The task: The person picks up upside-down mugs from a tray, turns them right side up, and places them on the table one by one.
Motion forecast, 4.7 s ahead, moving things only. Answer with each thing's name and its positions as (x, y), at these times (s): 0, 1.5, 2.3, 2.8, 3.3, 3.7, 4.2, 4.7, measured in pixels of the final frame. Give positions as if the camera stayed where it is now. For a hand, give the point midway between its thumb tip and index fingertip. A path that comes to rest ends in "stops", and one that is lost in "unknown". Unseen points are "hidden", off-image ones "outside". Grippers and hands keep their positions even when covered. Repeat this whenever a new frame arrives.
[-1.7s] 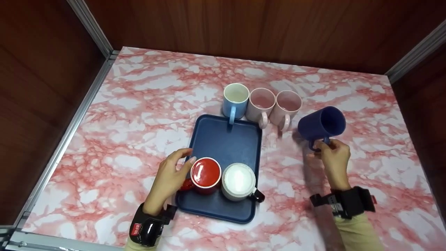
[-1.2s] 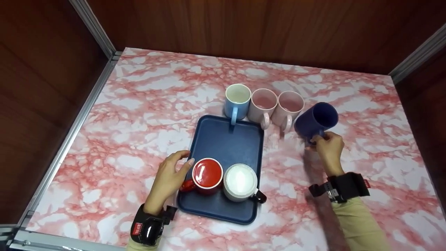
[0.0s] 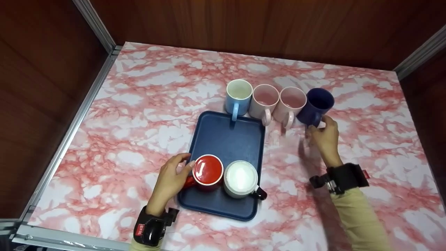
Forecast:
white mug with black handle: (240, 179) (240, 179) (248, 163) (247, 159) (248, 155) (260, 158) (268, 162) (268, 156)
left hand: (195, 156) (238, 172) (259, 197) (255, 181) (251, 177) (256, 184) (262, 187) (262, 181)
right hand: (319, 119) (259, 191) (264, 180) (263, 178) (261, 175) (263, 177) stops

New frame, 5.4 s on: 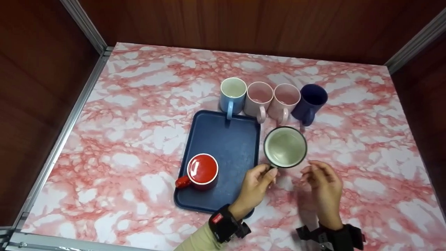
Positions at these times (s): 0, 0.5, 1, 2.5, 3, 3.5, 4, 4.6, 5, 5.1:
white mug with black handle: (284, 147) (316, 145) (339, 135) (335, 113) (337, 108) stops
left hand: (280, 171) (306, 164) (331, 151) (336, 126) (337, 124) (339, 121) (337, 137) (291, 170) (250, 167) (229, 165)
right hand: (315, 163) (338, 160) (345, 163) (347, 166) (343, 163) (343, 162) (337, 161) (321, 161) (309, 162) (304, 162)

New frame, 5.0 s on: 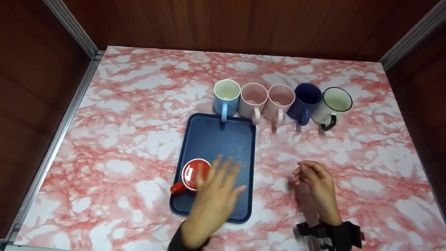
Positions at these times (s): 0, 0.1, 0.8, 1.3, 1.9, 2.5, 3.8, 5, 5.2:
red mug: (197, 176) (197, 176) (198, 177) (204, 178) (211, 176) (213, 175) (221, 174) (231, 167) (236, 162)
left hand: (245, 172) (223, 170) (189, 177) (199, 189) (210, 193) (211, 188) (220, 189) (228, 183) (233, 180)
right hand: (305, 163) (300, 164) (282, 166) (272, 170) (256, 178) (256, 179) (246, 184) (242, 186) (240, 186)

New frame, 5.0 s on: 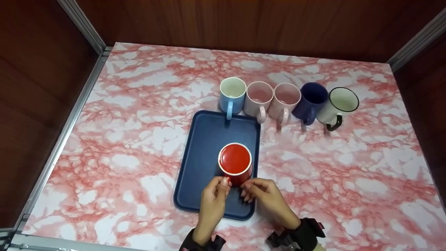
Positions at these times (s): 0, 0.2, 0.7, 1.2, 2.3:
red mug: (236, 164) (241, 159) (259, 155) (270, 153) (361, 142)
left hand: (232, 179) (237, 177) (247, 175) (256, 171) (228, 157)
right hand: (246, 183) (244, 183) (255, 176) (271, 175) (367, 157)

